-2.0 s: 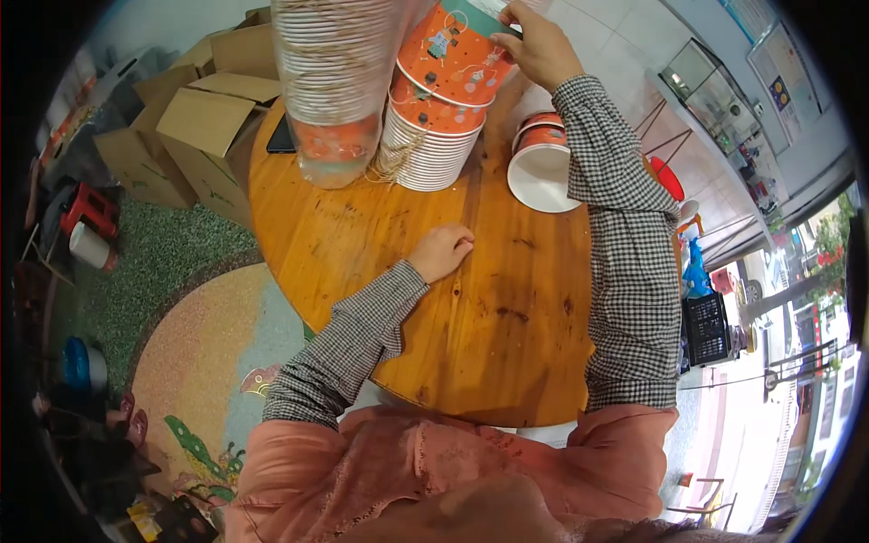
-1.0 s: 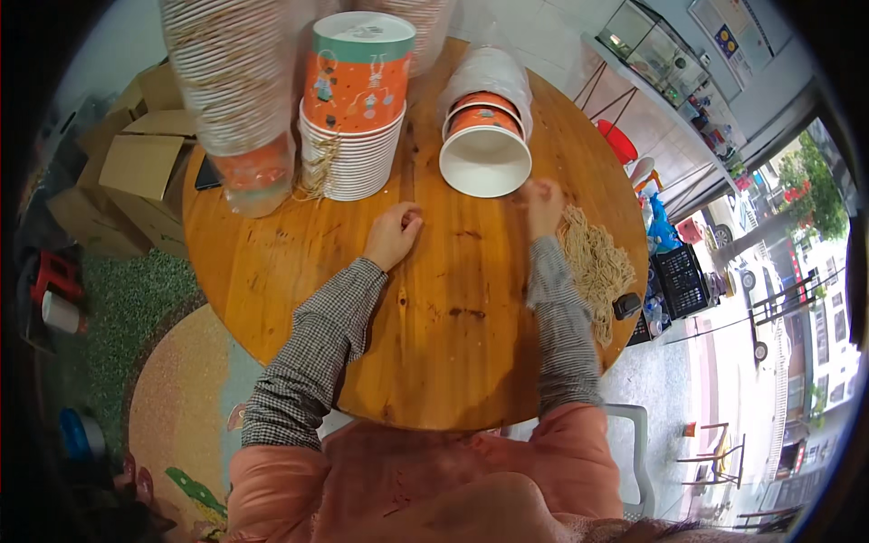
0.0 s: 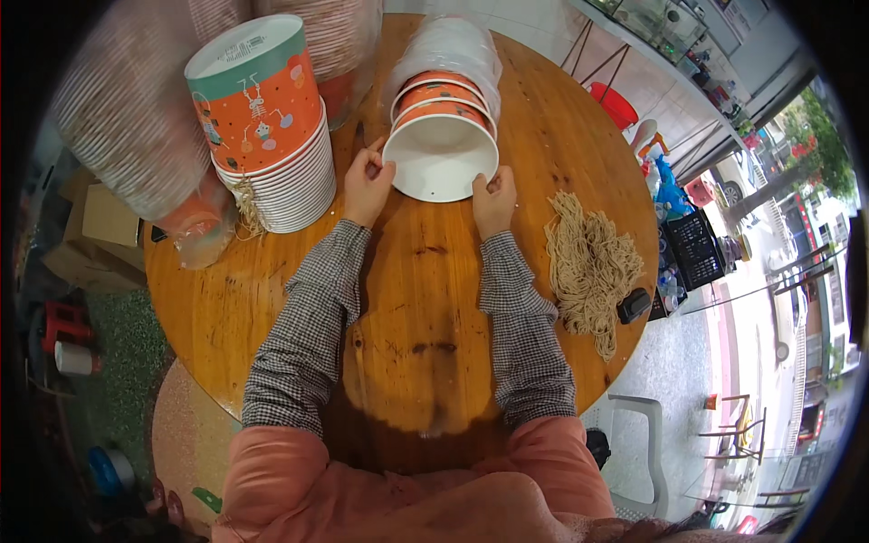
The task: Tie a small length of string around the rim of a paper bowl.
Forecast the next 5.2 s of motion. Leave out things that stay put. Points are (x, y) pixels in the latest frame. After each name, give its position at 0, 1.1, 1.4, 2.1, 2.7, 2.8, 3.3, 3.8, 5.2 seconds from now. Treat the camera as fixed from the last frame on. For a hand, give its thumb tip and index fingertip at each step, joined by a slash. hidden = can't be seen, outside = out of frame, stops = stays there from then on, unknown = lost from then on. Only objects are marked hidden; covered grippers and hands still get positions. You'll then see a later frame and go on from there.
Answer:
orange paper bowl with teal base: (440, 153) (388, 277) (397, 277) (402, 294) stops
bundle of tan strings: (591, 269) (601, 270) (611, 279) (545, 264) (578, 272) stops
short length of tan string: hidden hidden hidden hidden (504, 322) (500, 328) (523, 339) (457, 363) (405, 465)
left hand: (389, 160)/(383, 163) (328, 238)/(337, 221) (336, 238)/(345, 225) (315, 243)/(323, 234) (495, 330)/(493, 305) (496, 329)/(498, 314) (487, 392)/(486, 394) (384, 434)/(388, 432) (381, 477)/(381, 471)
right hand: (481, 172)/(486, 175) (556, 241)/(561, 244) (570, 231)/(569, 234) (523, 274)/(523, 275) (517, 324)/(515, 318) (513, 330)/(512, 325) (563, 266)/(566, 255) (555, 273)/(558, 262) (405, 468)/(402, 462)

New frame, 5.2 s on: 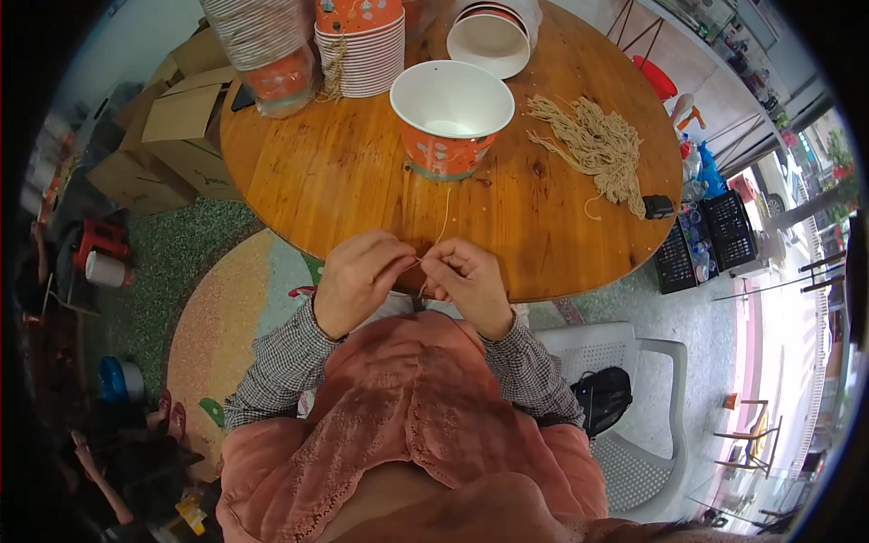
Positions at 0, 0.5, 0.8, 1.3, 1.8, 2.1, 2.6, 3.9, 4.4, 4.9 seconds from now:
orange paper bowl with teal base: (451, 117) (451, 117) (451, 117) (451, 117) (424, 129) (417, 133) (410, 142) (403, 149) (426, 157) (430, 161)
short length of tan string: (430, 252) (434, 259) (444, 256) (439, 271) (440, 263) (438, 264) (436, 257) (458, 198) (478, 198) (499, 202)
left hand: (404, 256)/(406, 247) (425, 255)/(415, 262) (438, 252)/(433, 251) (466, 193)/(470, 169) (453, 162)/(457, 146) (445, 168)/(451, 151) (443, 184)/(447, 170) (470, 150)/(468, 132) (481, 166)/(477, 166) (481, 166)/(478, 172)
right hand: (430, 261)/(428, 261) (438, 267)/(441, 267) (450, 259)/(455, 257) (485, 208)/(486, 210) (481, 172)/(487, 169) (474, 173)/(478, 170) (463, 188)/(469, 184) (478, 132)/(474, 132) (500, 138)/(498, 135) (504, 156)/(502, 146)

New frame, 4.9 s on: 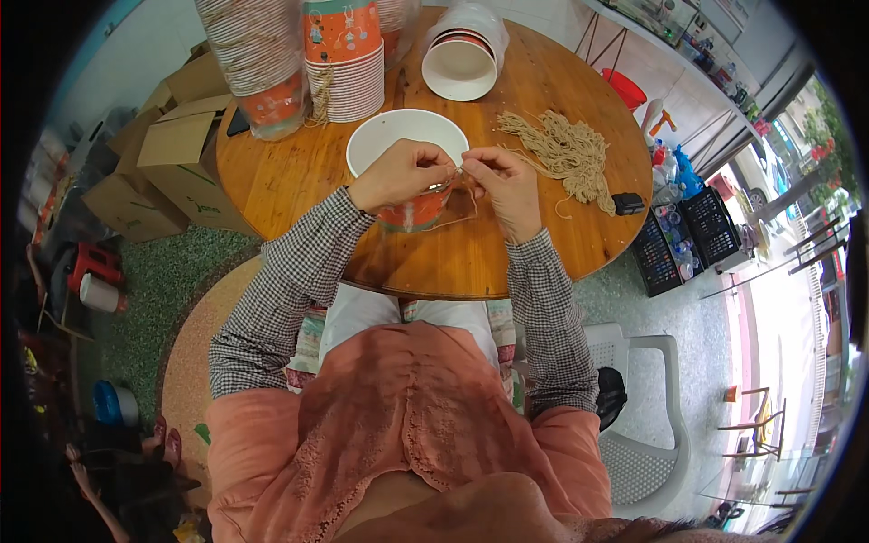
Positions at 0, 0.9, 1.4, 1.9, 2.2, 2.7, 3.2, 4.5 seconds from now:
orange paper bowl with teal base: (407, 163) (422, 172) stops
short length of tan string: (471, 201) (458, 202) (461, 201) (460, 200) (463, 199) (463, 183) (461, 181) (473, 199)
left hand: (453, 171)/(451, 177) (451, 156)/(455, 167) (457, 161)/(461, 170) (456, 160)/(458, 163) (459, 169)/(457, 167) (454, 158)/(463, 166) stops
right hand: (472, 159)/(470, 151) (465, 165)/(465, 158) (471, 161)/(465, 162) (467, 173)/(470, 170) (473, 171)/(474, 169) (472, 167)/(470, 164) (471, 172)/(476, 162) (491, 169)/(486, 171)

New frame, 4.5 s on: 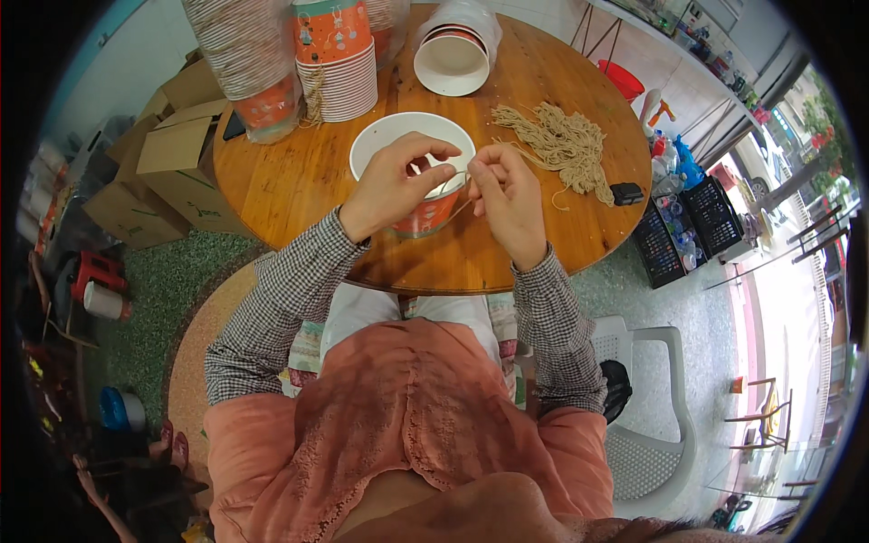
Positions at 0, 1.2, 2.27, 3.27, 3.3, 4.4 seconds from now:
orange paper bowl with teal base: (414, 168) (454, 163) (423, 171) (423, 171) (423, 171) (435, 174)
short length of tan string: (464, 193) (514, 172) (483, 235) (457, 239) (458, 240) (464, 231)
left hand: (449, 165)/(450, 155) (486, 199)/(473, 201) (414, 260)/(416, 266) (401, 271)/(392, 279) (403, 272)/(392, 278) (382, 185)/(398, 171)
right hand: (482, 162)/(476, 164) (565, 112)/(560, 101) (503, 246)/(505, 228) (416, 287)/(415, 282) (414, 288)/(413, 282) (469, 251)/(469, 250)

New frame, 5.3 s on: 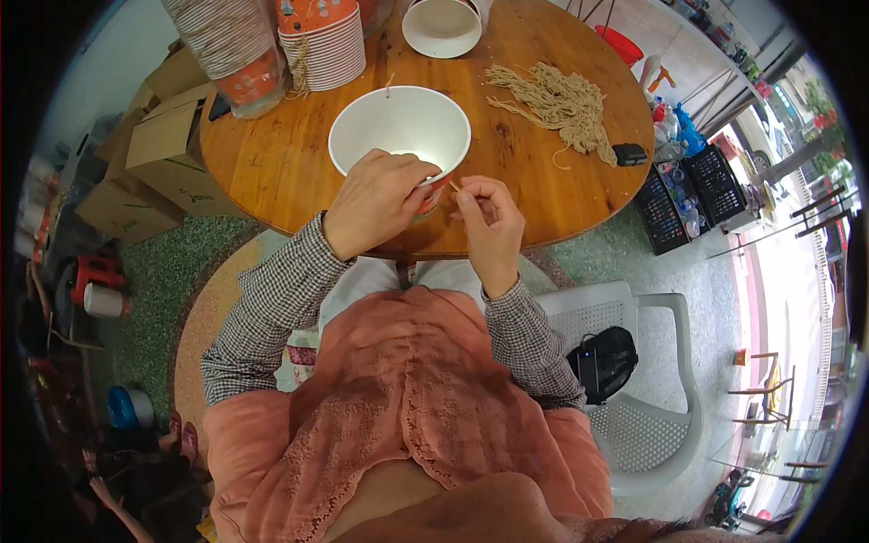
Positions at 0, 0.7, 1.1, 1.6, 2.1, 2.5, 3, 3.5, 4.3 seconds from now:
orange paper bowl with teal base: (401, 144) (422, 164) (420, 171) (418, 158) (405, 139) (398, 144) (413, 150) (390, 155) (390, 155)
short length of tan string: (455, 187) (449, 171) (463, 158) (443, 159) (429, 176) (438, 190) (464, 188) (429, 169) (414, 132)
left hand: (427, 186)/(436, 172) (401, 160)/(409, 159) (377, 157)/(391, 152) (376, 161)/(400, 128) (416, 180)/(440, 133) (435, 196)/(443, 180) (425, 182)/(419, 183) (408, 150)/(408, 142) (409, 169)/(406, 165)
right hand: (465, 194)/(466, 190) (460, 181)/(463, 175) (472, 170)/(475, 164) (453, 175)/(456, 168) (444, 187)/(449, 180) (451, 190)/(457, 184) (494, 183)/(500, 182) (422, 158)/(423, 134) (421, 147)/(421, 135)

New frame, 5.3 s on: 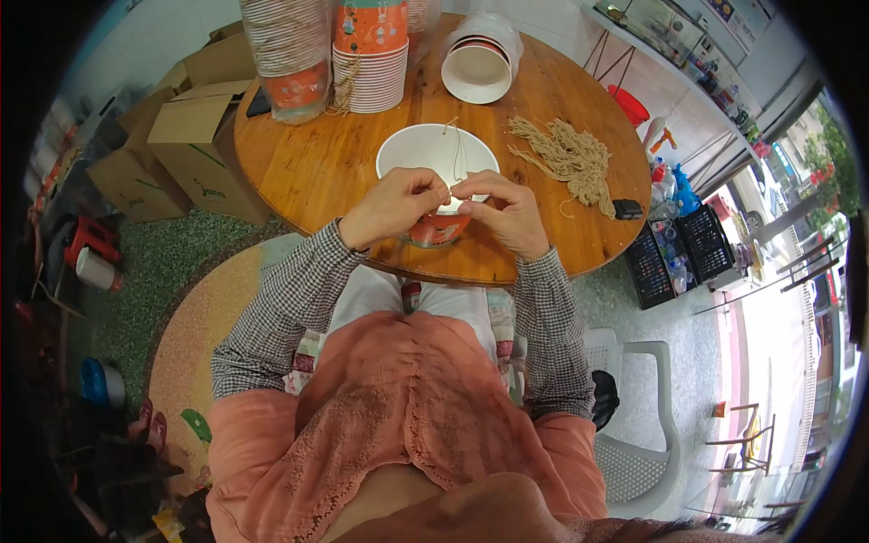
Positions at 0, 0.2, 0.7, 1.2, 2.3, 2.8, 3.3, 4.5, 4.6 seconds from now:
short length of tan string: (455, 166) (457, 166) (455, 174) (452, 171) (443, 163) (445, 168) (445, 175) (439, 191) (436, 190)
left hand: (444, 194)/(443, 203) (445, 195)/(445, 201) (439, 199)/(437, 198) (436, 170)/(443, 166) (439, 177)/(440, 161) (434, 182)/(432, 175) (432, 187)/(433, 183) (424, 192)/(429, 187) (420, 190)/(425, 184)
right hand: (464, 208)/(458, 192) (464, 199)/(461, 191) (468, 177)/(466, 175) (467, 177)/(465, 175) (456, 168)/(446, 173) (447, 187)/(447, 186) (449, 188)/(450, 185) (449, 194)/(446, 188) (446, 198)/(445, 191)

